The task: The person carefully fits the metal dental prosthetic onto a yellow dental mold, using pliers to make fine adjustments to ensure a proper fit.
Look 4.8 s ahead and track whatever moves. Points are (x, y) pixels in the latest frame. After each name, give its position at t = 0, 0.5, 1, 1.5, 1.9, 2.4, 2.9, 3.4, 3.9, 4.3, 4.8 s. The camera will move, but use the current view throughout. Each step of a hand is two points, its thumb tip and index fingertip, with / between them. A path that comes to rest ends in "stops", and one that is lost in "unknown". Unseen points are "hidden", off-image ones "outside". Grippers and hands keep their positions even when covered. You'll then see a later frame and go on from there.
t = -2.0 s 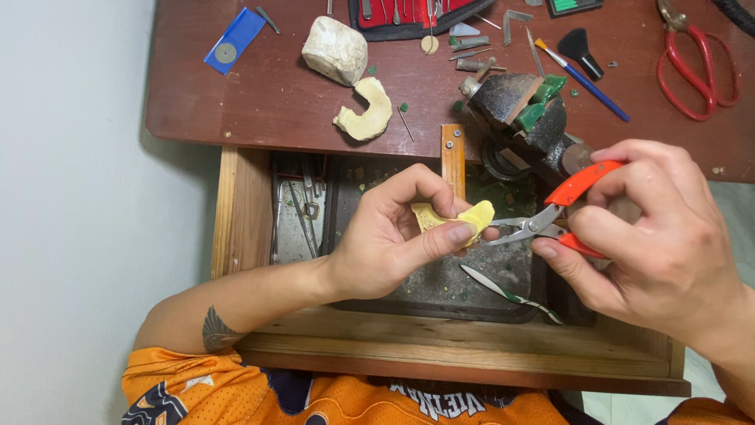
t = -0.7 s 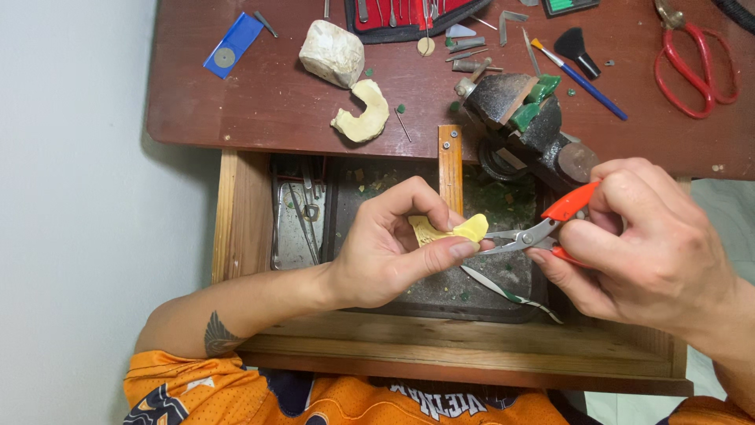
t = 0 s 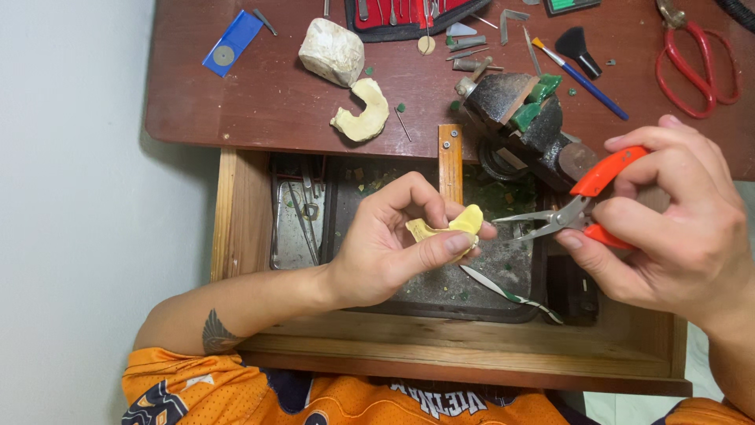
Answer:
orange-handled pliers: (578, 214) (608, 188) (646, 172) (594, 204) (643, 213) (610, 233) (600, 245) (582, 254) (581, 196) (592, 184) (585, 211)
yellow dental mold with teeth: (448, 228) (444, 240) (447, 238) (458, 230) (482, 263) (466, 263) (474, 260) (473, 269) (440, 252) (466, 257) (486, 264)
silver metal dental prosthetic: (470, 248) (456, 247) (461, 243) (476, 228) (489, 249) (466, 252) (478, 246) (473, 255) (443, 239) (459, 245) (472, 270)
left hand: (463, 241)/(440, 230) (453, 219)/(426, 227) (452, 215)/(418, 227) (452, 230)/(469, 178) (458, 277)/(446, 243) (471, 289)/(476, 235) (468, 274)/(466, 227) (478, 288)/(480, 241) (464, 272)/(456, 229) (459, 275)/(454, 233) (472, 284)/(471, 248)
right hand: (564, 228)/(614, 233) (596, 199)/(631, 213) (637, 181)/(654, 201) (591, 218)/(605, 227) (564, 267)/(626, 265) (505, 279)/(605, 273) (494, 278)/(597, 278) (500, 297)/(569, 279) (583, 236)/(588, 215) (615, 212)/(611, 212) (525, 289)/(602, 275)

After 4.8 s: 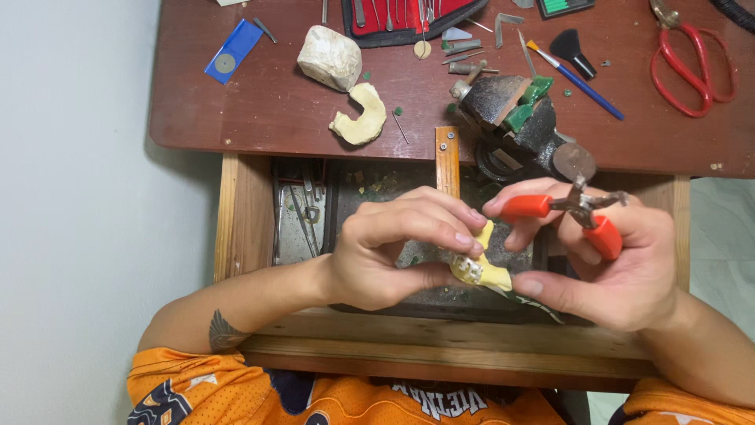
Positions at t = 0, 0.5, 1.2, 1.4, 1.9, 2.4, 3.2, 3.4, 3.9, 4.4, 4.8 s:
orange-handled pliers: (578, 209) (568, 239) (552, 277) (552, 280) (552, 282) (575, 254) (582, 152) (671, 70) (677, 71) (659, 76) (642, 81)
yellow dental mold with teeth: (481, 262) (488, 257) (484, 271) (484, 272) (481, 275) (481, 268) (452, 253) (464, 254) (463, 256) (456, 268) (451, 276)
silver metal dental prosthetic: (467, 268) (477, 246) (469, 269) (469, 270) (466, 273) (471, 257) (452, 245) (455, 246) (449, 245) (437, 257) (445, 261)
left hand: (468, 281)/(466, 246) (474, 285)/(477, 231) (476, 295)/(474, 257) (474, 294)/(473, 261) (468, 296)/(468, 263) (479, 300)/(479, 240) (469, 268)/(464, 226) (468, 269)/(464, 232) (454, 271)/(461, 231) (430, 277)/(449, 249) (434, 285)/(459, 249)
right hand: (520, 287)/(595, 272) (498, 271)/(570, 281) (496, 286)/(534, 284) (495, 288)/(541, 287) (492, 291)/(540, 291) (505, 276)/(567, 277) (599, 177)/(600, 188) (681, 112)/(669, 116) (682, 93)/(682, 114) (660, 95)/(667, 112) (638, 97)/(658, 106)

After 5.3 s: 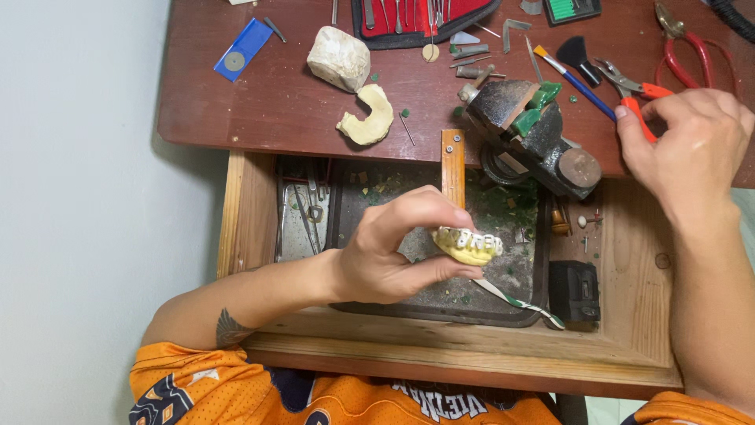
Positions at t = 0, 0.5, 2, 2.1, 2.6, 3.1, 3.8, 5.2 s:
yellow dental mold with teeth: (466, 250) (468, 262) (468, 226) (460, 218) (422, 189) (425, 222) (418, 239) (408, 246)
silver metal dental prosthetic: (470, 240) (478, 252) (498, 229) (510, 219) (509, 227) (489, 255) (483, 246) (472, 263)
left hand: (472, 275)/(462, 220) (478, 303)/(461, 245) (473, 261)/(463, 185) (468, 257)/(453, 174) (414, 200)/(428, 189) (478, 268)/(477, 235) (458, 239)/(472, 245) (447, 248)/(454, 252)
right hand: (623, 109)/(646, 122) (515, 266)/(509, 228) (489, 252)/(505, 228) (504, 250)/(510, 219) (527, 246)/(508, 207) (519, 258)/(501, 239) (488, 260)/(505, 237) (503, 279)/(507, 255)

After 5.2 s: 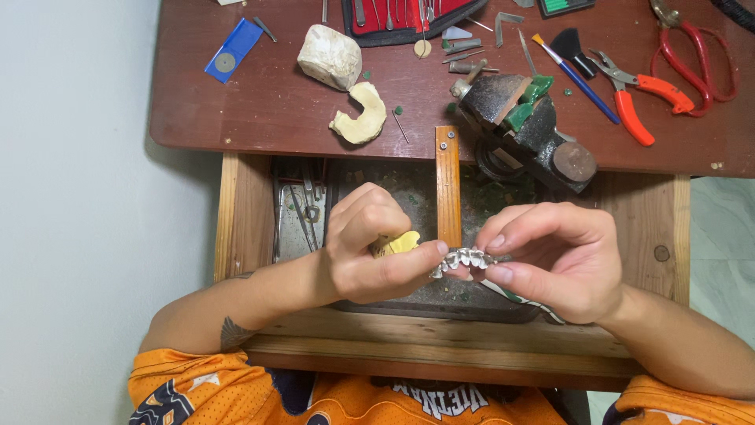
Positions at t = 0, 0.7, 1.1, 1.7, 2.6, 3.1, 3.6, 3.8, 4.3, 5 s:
yellow dental mold with teeth: (399, 244) (402, 250) (407, 241) (424, 189) (458, 211) (454, 215) (457, 217) (456, 219) (453, 229) (466, 252)
silver metal dental prosthetic: (464, 260) (458, 265) (461, 268) (486, 234) (477, 214) (473, 223) (474, 229) (473, 229) (460, 220) (470, 241)
left hand: (438, 245)/(445, 249) (439, 256)/(444, 256) (459, 268)/(453, 247) (418, 191)/(454, 137) (455, 246)/(453, 169) (458, 255)/(453, 174) (460, 254)/(455, 179) (461, 256)/(457, 180) (458, 253)/(459, 193) (468, 272)/(476, 227)
right hand: (495, 275)/(498, 251) (498, 277)/(496, 252) (484, 270)/(492, 255) (506, 236)/(516, 223) (495, 243)/(498, 217) (487, 247)/(495, 229) (477, 259)/(492, 229) (477, 259)/(488, 229) (472, 262)/(480, 216) (479, 264)/(500, 227)

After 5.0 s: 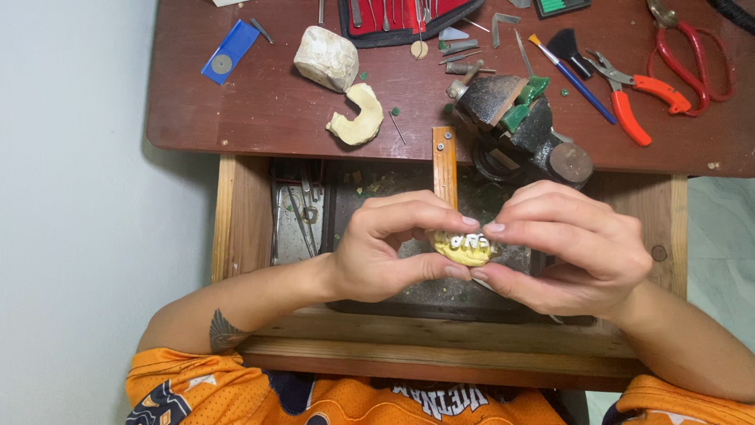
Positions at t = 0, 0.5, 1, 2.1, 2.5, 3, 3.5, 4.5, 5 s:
orange-handled pliers: (624, 83) (624, 83) (624, 83) (624, 83) (624, 83) (624, 83) (613, 85) (606, 132) (526, 220)
yellow dental mold with teeth: (461, 253) (463, 258) (483, 275) (478, 275) (694, 83) (690, 65) (683, 68) stops
silver metal dental prosthetic: (466, 241) (473, 248) (481, 258) (476, 244) (462, 203) (459, 225) (458, 237) (454, 247) (445, 237)
left hand: (464, 273)/(471, 227) (464, 277)/(470, 229) (463, 283)/(477, 239) (451, 244)/(469, 233) (444, 207)/(464, 188) (434, 221)/(431, 213) (439, 234)/(426, 227) (441, 235)/(429, 237) (436, 225)/(424, 229)
right hand: (475, 264)/(496, 228) (476, 271)/(496, 232) (469, 297)/(496, 242) (498, 306)/(524, 280) (731, 87)/(713, 62) (713, 58)/(714, 61) (604, 113)/(638, 75) (649, 164)/(645, 99) (532, 234)/(578, 229)

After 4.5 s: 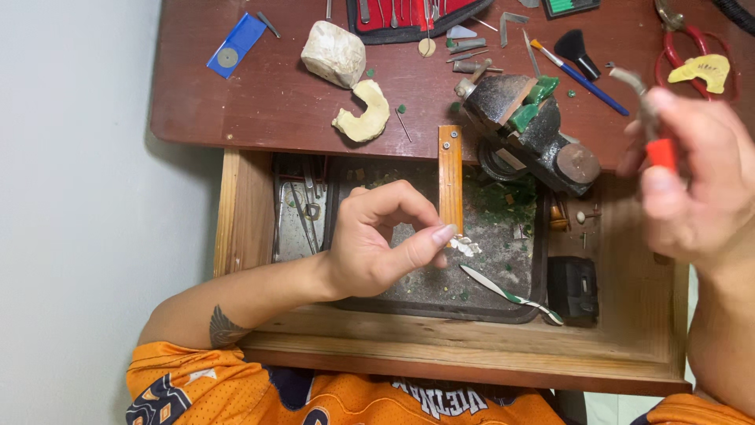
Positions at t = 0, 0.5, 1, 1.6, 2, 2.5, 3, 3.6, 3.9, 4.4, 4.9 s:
orange-handled pliers: hidden (549, 218) (551, 227) (531, 240) (534, 241) (521, 246) (520, 253) (527, 245) (545, 243) stops
silver metal dental prosthetic: (464, 246) (454, 235) (457, 234) (452, 240) (439, 230) (431, 236) (428, 246) (433, 242) (440, 249) stops
left hand: (451, 234)/(438, 235) (445, 223)/(433, 227) (442, 225)/(431, 227) (447, 230)/(435, 231) (465, 240)/(463, 218) (451, 243)/(460, 228) (450, 253)/(458, 237) (457, 257)/(466, 234) (465, 267)/(472, 233) (468, 267)/(471, 233) (472, 258)/(475, 228)
right hand: (660, 166)/(657, 101) (539, 235)/(586, 230) (546, 244)/(606, 253) (532, 247)/(586, 256) (532, 253)/(588, 262) (521, 263)/(580, 271) (520, 267)/(582, 278) (524, 262)/(580, 262) (547, 257)/(603, 267) (548, 260)/(612, 281) (552, 265)/(612, 270)

